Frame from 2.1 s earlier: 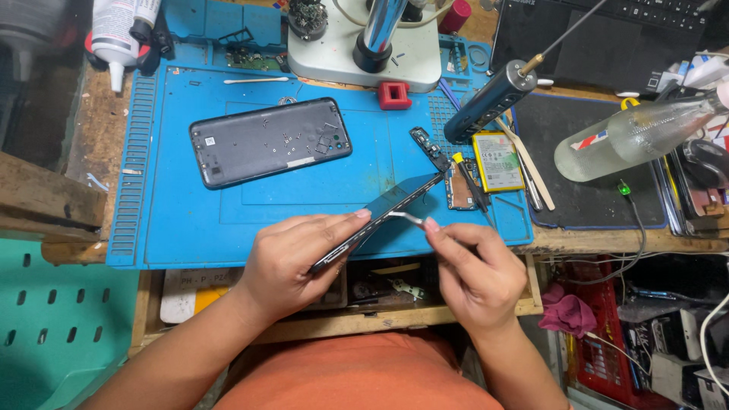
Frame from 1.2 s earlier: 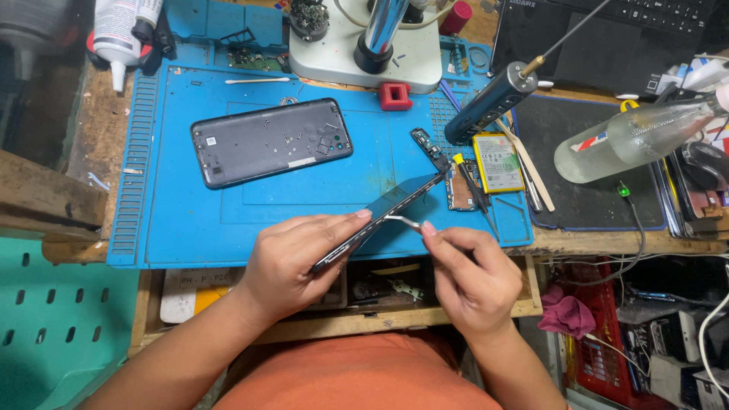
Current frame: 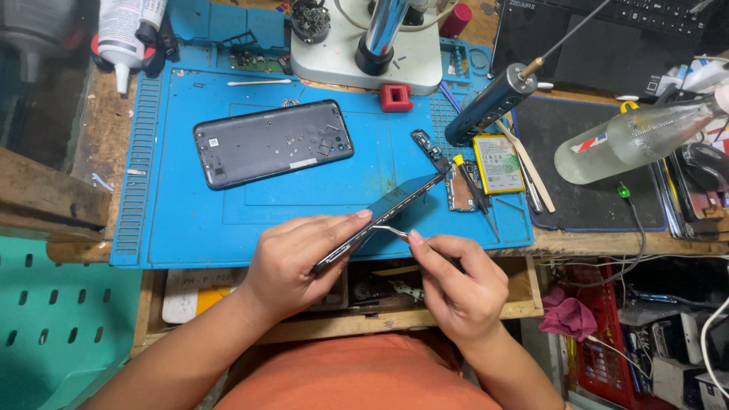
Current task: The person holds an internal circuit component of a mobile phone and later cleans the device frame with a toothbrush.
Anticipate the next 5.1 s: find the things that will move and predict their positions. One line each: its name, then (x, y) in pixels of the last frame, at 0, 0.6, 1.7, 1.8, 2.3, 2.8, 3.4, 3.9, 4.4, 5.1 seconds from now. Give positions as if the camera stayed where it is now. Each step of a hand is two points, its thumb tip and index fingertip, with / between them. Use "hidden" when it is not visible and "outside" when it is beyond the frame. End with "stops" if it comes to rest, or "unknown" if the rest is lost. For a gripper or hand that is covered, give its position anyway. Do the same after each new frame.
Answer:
metal pry tool: (412, 238) (403, 244) (404, 241) (406, 239) (399, 246) (400, 243) (397, 246) (390, 249) (387, 250) (398, 248)
right hand: (431, 254)/(418, 230) (423, 263)/(407, 239) (420, 262)/(404, 239) (421, 260)/(407, 236) (417, 265)/(400, 241) (419, 264)/(401, 240) (416, 265)/(399, 242) (411, 268)/(393, 246) (410, 267)/(391, 246) (417, 266)/(401, 246)

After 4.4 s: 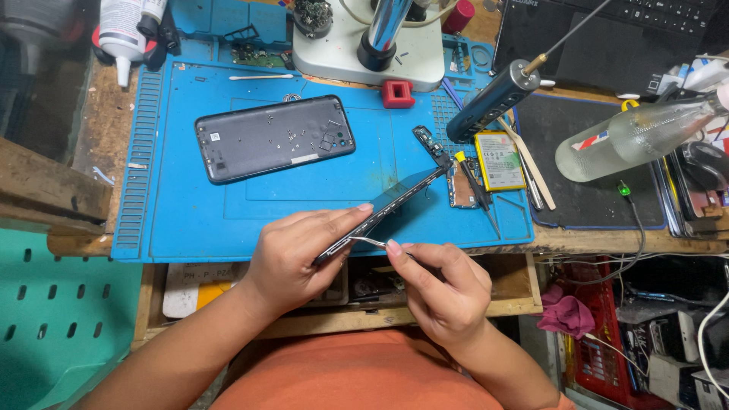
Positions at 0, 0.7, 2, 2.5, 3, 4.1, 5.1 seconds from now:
metal pry tool: (391, 247) (401, 245) (591, 181) (568, 184) (544, 187) stops
cream toothbrush: (531, 165) (531, 165) (531, 165) (527, 150) outside outside (695, 225)
clear glass bottle with pink cap: (633, 137) (633, 137) (633, 137) (633, 137) (633, 137) (640, 137) (645, 162)
right hand: (413, 265)/(394, 243) (420, 264)/(404, 244) (585, 187)/(586, 178) (532, 154)/(535, 133) outside (711, 123)/outside (718, 168)/(714, 171)

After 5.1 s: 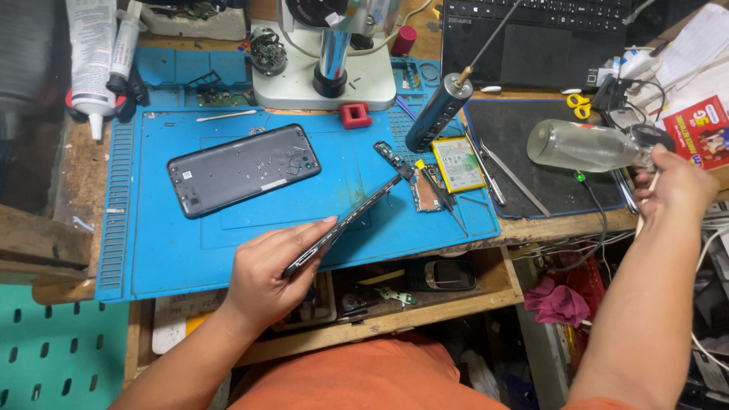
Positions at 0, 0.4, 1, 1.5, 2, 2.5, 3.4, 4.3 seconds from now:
cream toothbrush: (647, 199) (629, 217) (681, 132) (657, 96) (472, 192) (400, 195) (408, 194) (384, 266)
clear glass bottle with pink cap: (592, 148) (582, 149) (569, 114) (565, 102) (551, 102) stops
right hand: (657, 145)/(655, 147) (641, 161)/(645, 160) (636, 71)/(662, 58) (634, 71)/(650, 39) (453, 210)/(440, 201) (377, 220)/(357, 221) (379, 211)/(358, 210) (394, 270)/(353, 236)

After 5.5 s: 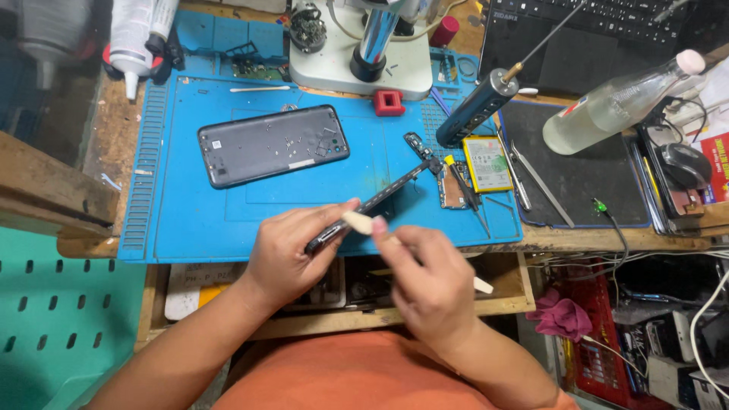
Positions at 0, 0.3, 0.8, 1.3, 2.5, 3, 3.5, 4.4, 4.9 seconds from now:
black phone frame with screen: (369, 206) (368, 208) (367, 207) (363, 202) (381, 275) (392, 274) (397, 279) (363, 259) (344, 286)
cream toothbrush: (417, 252) (452, 231) (471, 223) (503, 190) (474, 268) (474, 278) (468, 278) (501, 251) (482, 225)
left hand: (343, 233)/(355, 201) (342, 235)/(355, 203) (340, 234)/(354, 204) (330, 214)/(340, 195) (369, 283)/(393, 253) (346, 290)/(392, 252) (343, 303)/(396, 269) (364, 271)/(378, 240) (360, 228)/(369, 221)
right hand: (410, 261)/(384, 223) (433, 233)/(404, 201) (456, 223)/(432, 193) (481, 184)/(480, 148) (443, 278)/(436, 250) (418, 296)/(398, 290) (427, 304)/(411, 295) (437, 260)/(420, 250) (447, 229)/(421, 215)

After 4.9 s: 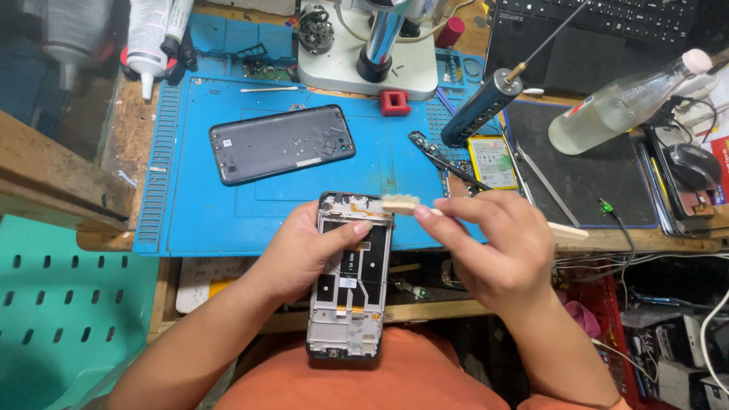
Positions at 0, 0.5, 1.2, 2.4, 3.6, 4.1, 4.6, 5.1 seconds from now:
black phone frame with screen: (350, 280) (364, 265) (371, 272) (357, 303) (373, 302) (364, 290) (364, 288) (361, 280)
cream toothbrush: (484, 219) (479, 237) (488, 245) (487, 217) (451, 244) (481, 243) (471, 250) (484, 246)
left hand: (365, 224)/(374, 217) (371, 254)/(384, 233) (367, 281)/(392, 248) (384, 288)/(395, 276) (380, 297)/(399, 286) (371, 284)/(386, 270) (369, 282)/(383, 263) (367, 276)/(381, 254)
right hand: (450, 223)/(424, 209) (449, 248)/(414, 225) (475, 258)/(443, 245) (434, 246)/(420, 247) (439, 261)/(409, 254) (454, 256)/(424, 243) (459, 265)/(426, 248) (471, 256)/(449, 241)

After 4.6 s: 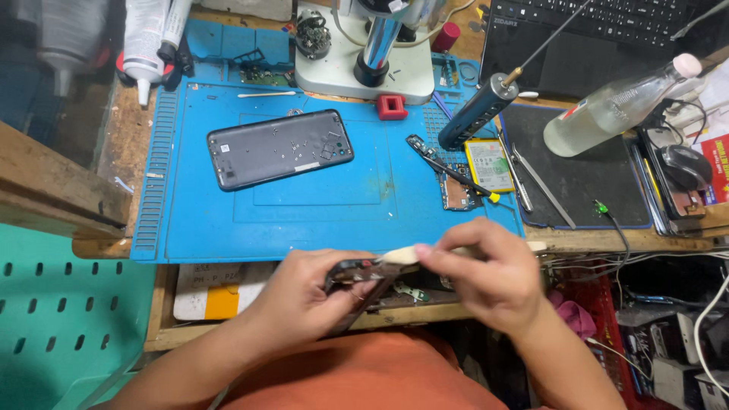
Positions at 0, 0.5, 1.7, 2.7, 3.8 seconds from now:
black phone frame with screen: (360, 290) (357, 282) (381, 288) (389, 244) (330, 254)
cream toothbrush: (465, 251) (478, 247) (572, 192) stops
left hand: (365, 284)/(379, 265) (363, 278)/(376, 256) (391, 287)/(350, 168) (308, 242)/(384, 186) (281, 281)/(368, 182)
right hand: (454, 265)/(421, 250) (466, 257)/(444, 242) (398, 267)/(385, 243) (454, 301)/(462, 297) (519, 224)/(522, 223)

